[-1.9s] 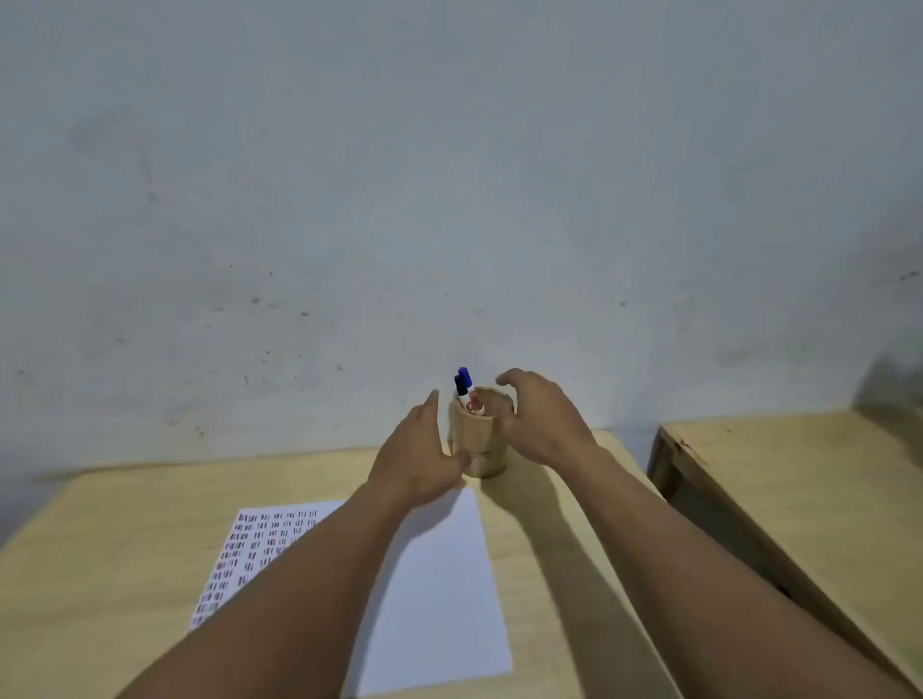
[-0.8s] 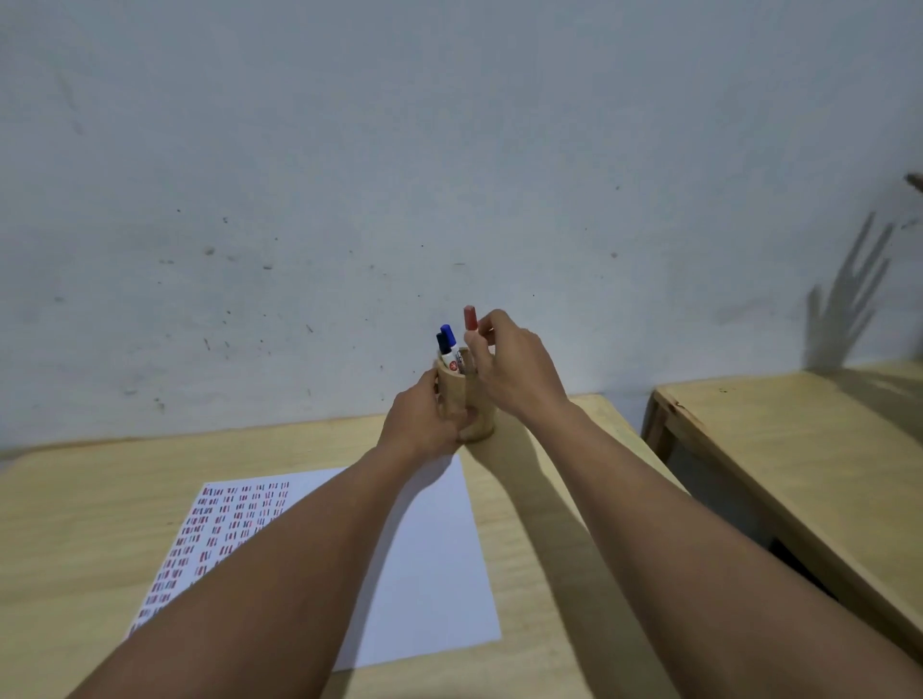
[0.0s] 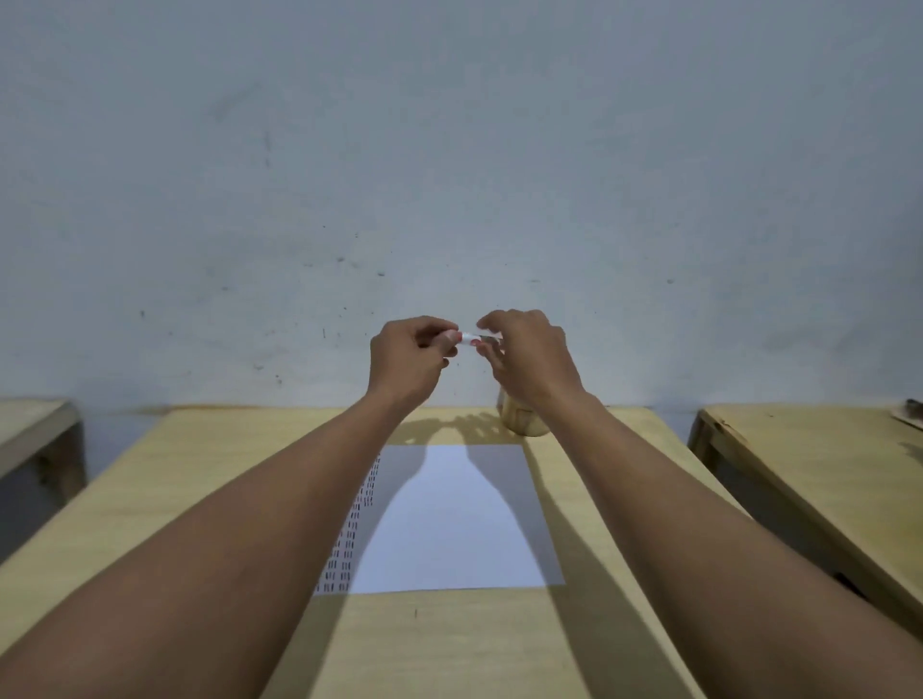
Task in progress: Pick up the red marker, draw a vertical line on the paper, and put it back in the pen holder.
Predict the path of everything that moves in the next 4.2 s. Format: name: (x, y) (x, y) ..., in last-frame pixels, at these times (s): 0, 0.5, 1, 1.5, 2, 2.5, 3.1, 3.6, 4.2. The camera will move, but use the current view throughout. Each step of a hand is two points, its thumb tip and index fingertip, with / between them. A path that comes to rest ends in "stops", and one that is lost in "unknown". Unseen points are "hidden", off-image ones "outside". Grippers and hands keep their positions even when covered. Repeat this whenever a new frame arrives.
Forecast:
red marker: (479, 340) (463, 353) (423, 365) (407, 389) (400, 400) (393, 440) (400, 462) (400, 463) (407, 437)
red marker cap: (476, 324) (411, 350) (365, 367) (333, 400) (302, 430) (274, 458) (274, 458) (274, 458) hidden
left hand: (449, 335)/(457, 335) (401, 342)/(410, 350) (357, 354)/(368, 378) (280, 439)/(300, 428) (283, 454)/(277, 422) (261, 498)/(270, 468) (264, 504)/(269, 468) (265, 504)/(270, 468) (278, 460)/(283, 426)
right hand: (484, 339)/(481, 328) (428, 338)/(422, 353) (393, 357)/(384, 370) (374, 392)/(369, 405) (368, 411)/(364, 418) (363, 462)/(368, 468) (374, 484)/(383, 503) (371, 483)/(382, 502) (382, 444)/(375, 458)

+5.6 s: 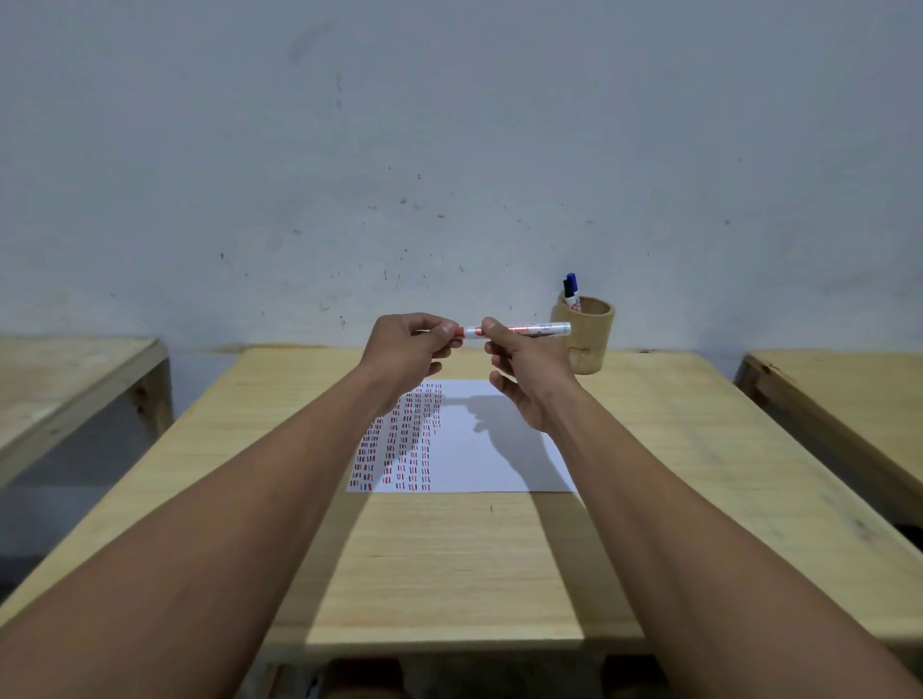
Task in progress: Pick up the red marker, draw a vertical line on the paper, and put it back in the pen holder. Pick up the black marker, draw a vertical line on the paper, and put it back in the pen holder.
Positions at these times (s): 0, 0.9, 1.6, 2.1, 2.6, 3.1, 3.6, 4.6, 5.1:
red marker: (513, 330) (506, 325) (620, 254) (592, 300) stops
black marker: (571, 300) (571, 300) (571, 300) (571, 300) (571, 300) (583, 278) (550, 256) (503, 298) (482, 313)
red marker cap: (457, 333) (483, 306) (631, 220) (593, 281) stops
black marker cap: (568, 288) (568, 288) (568, 288) (568, 288) (568, 288) (580, 260) (528, 240) (451, 296) (429, 310)
left hand: (449, 324)/(460, 330) (486, 291)/(488, 294) (572, 329)/(543, 301) (590, 344)/(574, 320) (590, 353)/(568, 331) (586, 353)/(566, 329) (505, 275)/(499, 249) (444, 286)/(448, 297) (425, 297)/(429, 313)
right hand: (482, 322)/(480, 334) (505, 334)/(512, 344) (623, 251)/(624, 241) (594, 303)/(601, 307) (582, 303)/(586, 305) (584, 271)/(588, 281) (554, 260)/(549, 252) (466, 287)/(459, 300) (445, 303)/(441, 314)

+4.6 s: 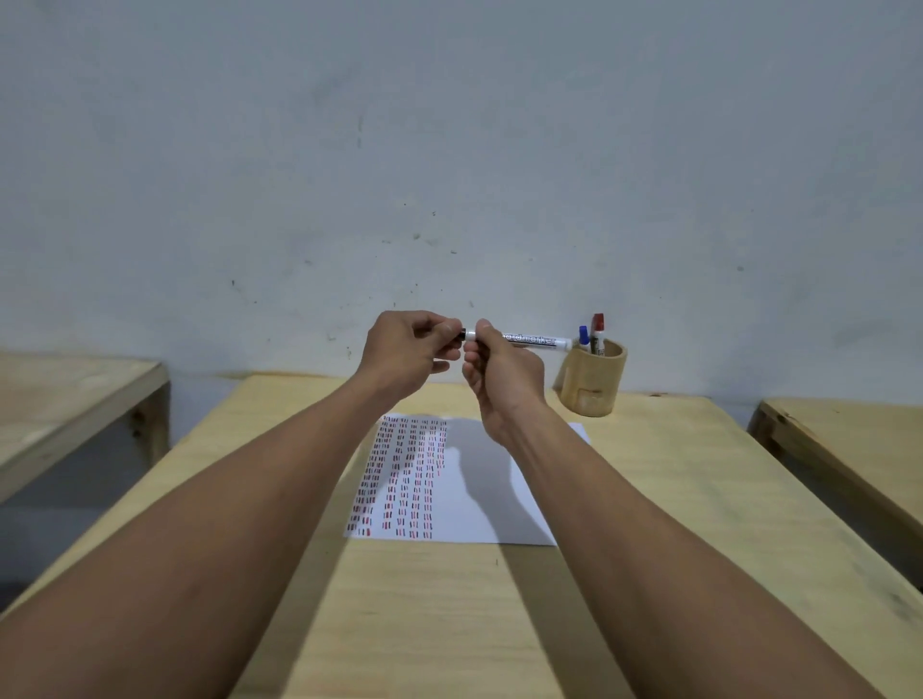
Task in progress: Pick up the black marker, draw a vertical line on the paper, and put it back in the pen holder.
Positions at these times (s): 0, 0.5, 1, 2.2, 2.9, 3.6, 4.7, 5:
black marker: (513, 339) (491, 353) (502, 354) (478, 426) (478, 426) (494, 399) (539, 350) (533, 345)
black marker cap: (460, 334) (438, 348) (404, 366) (362, 430) (362, 430) hidden (483, 351) (496, 338)
left hand: (454, 324)/(458, 335) (434, 334)/(437, 351) (404, 351)/(401, 371) (351, 459)/(356, 436) (348, 459)/(354, 433) (358, 421)/(372, 420) (478, 340)/(483, 347) (489, 321)/(496, 332)
right hand: (476, 326)/(469, 339) (454, 341)/(450, 352) (468, 348)/(460, 359) (449, 445)/(459, 462) (448, 448)/(458, 463) (468, 407)/(461, 420) (517, 339)/(513, 353) (534, 337)/(575, 322)

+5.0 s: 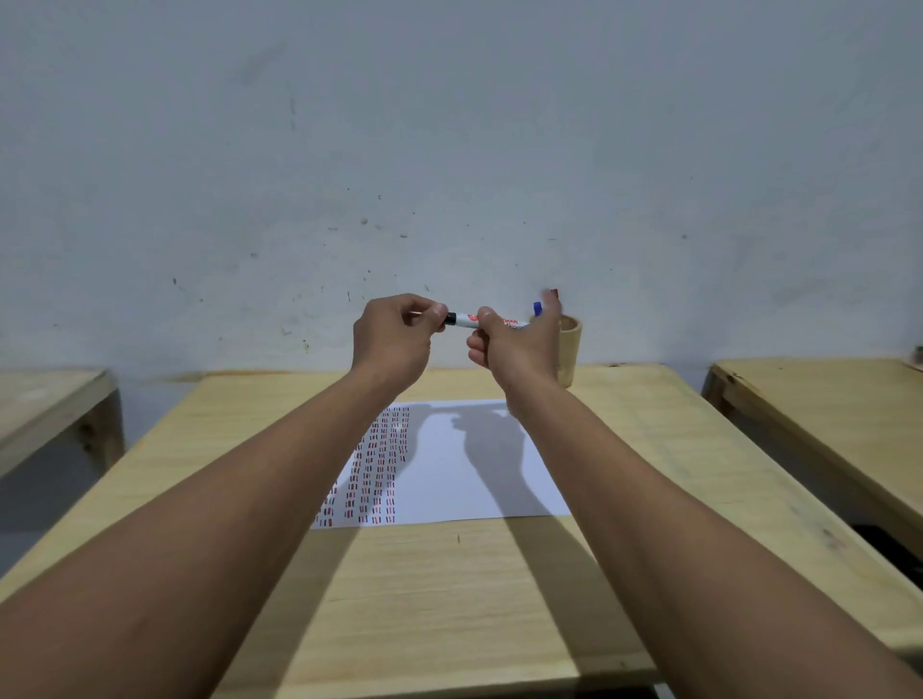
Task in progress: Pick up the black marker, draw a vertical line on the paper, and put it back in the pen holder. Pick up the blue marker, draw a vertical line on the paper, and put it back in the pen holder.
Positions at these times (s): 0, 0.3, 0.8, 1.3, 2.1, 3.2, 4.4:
black marker: (486, 323) (507, 306) (583, 255) (561, 305) hidden hidden (540, 315)
blue marker: (538, 314) (538, 314) (538, 314) (538, 314) (545, 308) (467, 307) (469, 316)
black marker cap: (448, 319) (480, 293) (589, 215) (560, 285) hidden hidden (537, 302)
blue marker cap: (537, 308) (537, 308) (537, 308) (537, 308) (544, 293) (440, 302) (373, 339)
left hand: (438, 301)/(447, 311) (471, 263)/(476, 278) (542, 343)/(515, 317) (565, 355)/(543, 334) (556, 367)/(540, 346) (425, 302)/(437, 296) (369, 332)/(363, 337)
right hand: (485, 314)/(527, 297) (513, 318)/(513, 314) (586, 253)/(579, 257) (561, 308)/(571, 326) (548, 304)/(549, 318) (467, 294)/(469, 284) (435, 310)/(430, 323)

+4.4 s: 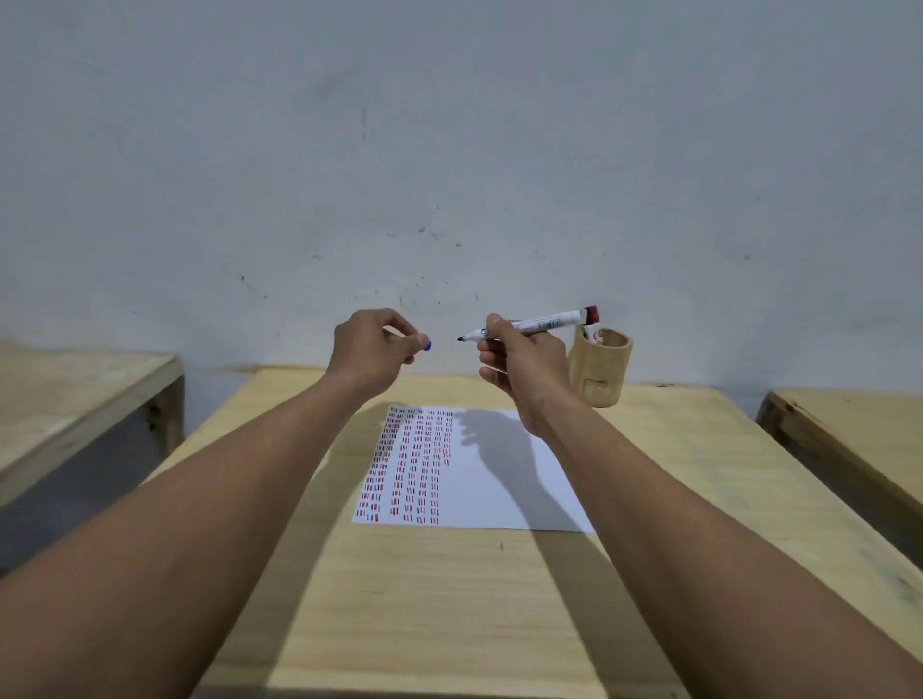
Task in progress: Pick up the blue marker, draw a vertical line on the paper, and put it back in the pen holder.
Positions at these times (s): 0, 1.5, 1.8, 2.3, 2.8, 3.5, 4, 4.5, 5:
blue marker: (522, 327) (489, 421) (492, 418) (500, 393) (517, 371) (545, 349) (547, 340) (611, 292) (629, 297)
blue marker cap: (425, 344) (372, 414) (372, 414) (375, 419) (426, 371) (492, 342) (513, 332) (595, 261) (649, 258)
left hand: (422, 337)/(416, 342) (353, 441)/(356, 432) (354, 440)/(357, 436) (365, 404)/(377, 399) (414, 357)/(423, 365) (483, 335)/(490, 341) (504, 319)/(512, 333) (539, 284)/(547, 287) (610, 374)/(578, 348)
right hand: (488, 319)/(484, 332) (462, 431)/(472, 448) (464, 431)/(470, 448) (471, 396)/(466, 407) (495, 369)/(489, 375) (523, 337)/(519, 350) (543, 331)/(606, 316) (612, 296)/(605, 313) (636, 282)/(636, 280)

